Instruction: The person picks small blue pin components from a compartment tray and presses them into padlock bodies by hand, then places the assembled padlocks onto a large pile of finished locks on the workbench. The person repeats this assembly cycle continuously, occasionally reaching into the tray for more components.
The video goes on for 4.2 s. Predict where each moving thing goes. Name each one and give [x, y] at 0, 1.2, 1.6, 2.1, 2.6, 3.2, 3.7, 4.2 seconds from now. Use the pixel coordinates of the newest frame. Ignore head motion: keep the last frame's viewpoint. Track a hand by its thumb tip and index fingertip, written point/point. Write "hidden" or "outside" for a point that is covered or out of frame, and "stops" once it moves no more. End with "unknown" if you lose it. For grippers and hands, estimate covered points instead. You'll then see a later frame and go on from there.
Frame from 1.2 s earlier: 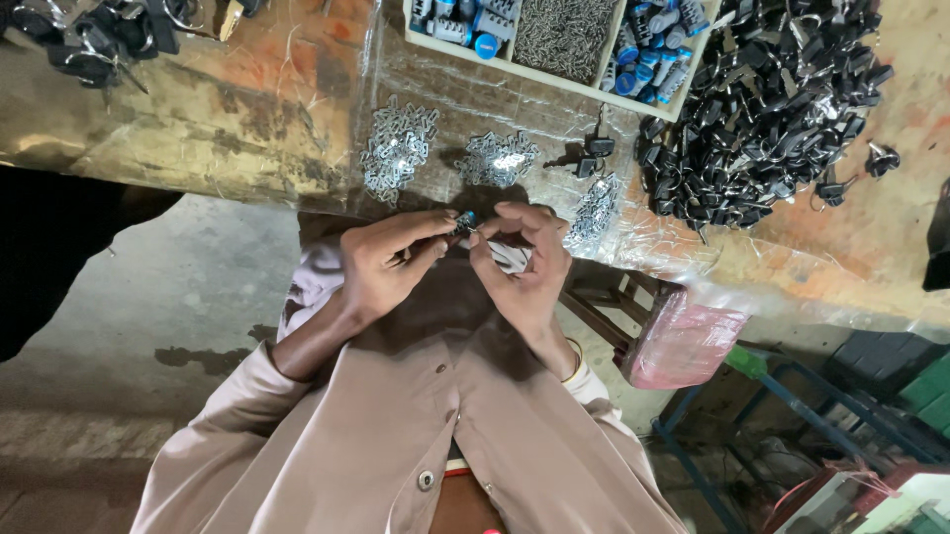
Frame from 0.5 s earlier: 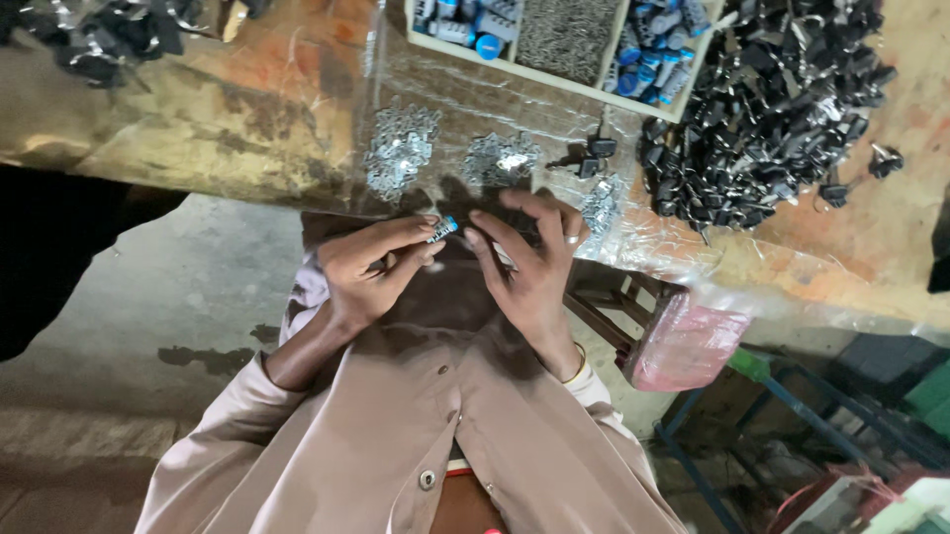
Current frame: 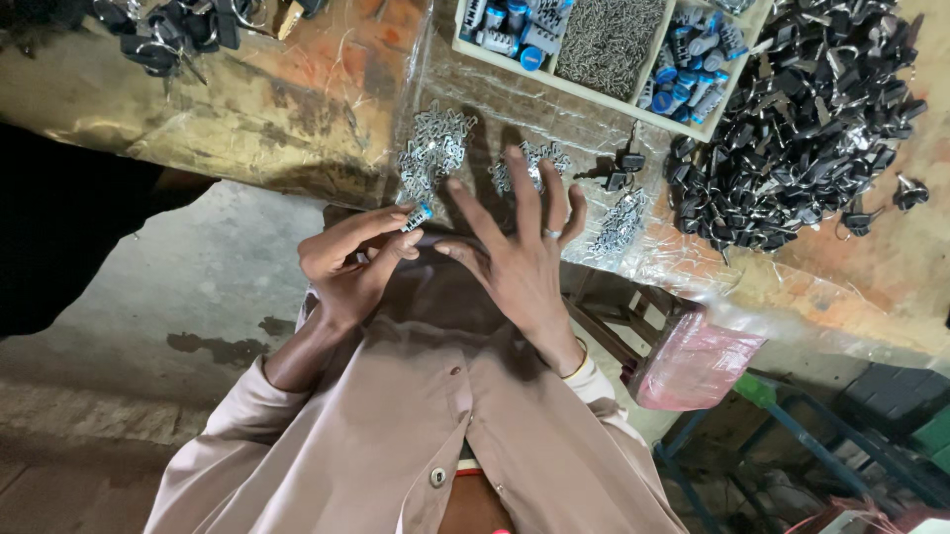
blue-capped lock cylinder: [417, 218] [508, 236] [500, 239] [492, 230] [494, 228] [417, 206] [436, 211] [487, 223]
left hand: [410, 234]/[401, 217] [480, 256]/[492, 243] [487, 256]/[484, 237] [479, 245]/[477, 224] [473, 241]/[476, 223] [410, 225]/[399, 207] [429, 229]/[419, 211] [466, 240]/[470, 221]
right hand: [441, 243]/[458, 189] [507, 257]/[538, 234] [538, 265]/[573, 239] [522, 257]/[529, 246] [496, 247]/[522, 226] [445, 238]/[464, 199] [473, 250]/[472, 233] [488, 247]/[502, 230]

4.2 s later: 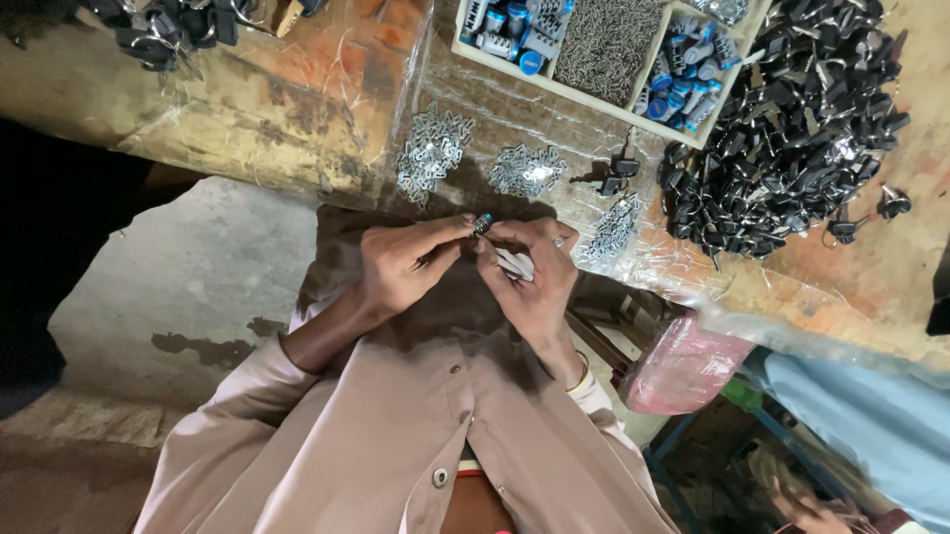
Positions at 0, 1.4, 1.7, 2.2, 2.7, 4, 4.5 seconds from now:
blue-capped lock cylinder: [482, 224] [503, 254] [504, 246] [567, 265] hidden hidden hidden
bunch of black-headed keys: [617, 175] [634, 197] [564, 246] hidden hidden hidden hidden
left hand: [461, 241]/[465, 221] [489, 253]/[503, 239] [487, 239]/[503, 227] [514, 274]/[510, 246] [513, 263]/[512, 247] [665, 74]/[666, 70] [739, 60]/[723, 44]
right hand: [483, 248]/[498, 230] [616, 224]/[643, 211] [558, 254]/[570, 235] [613, 267]/[604, 256] outside [693, 202]/[708, 189] [710, 214]/[724, 208]

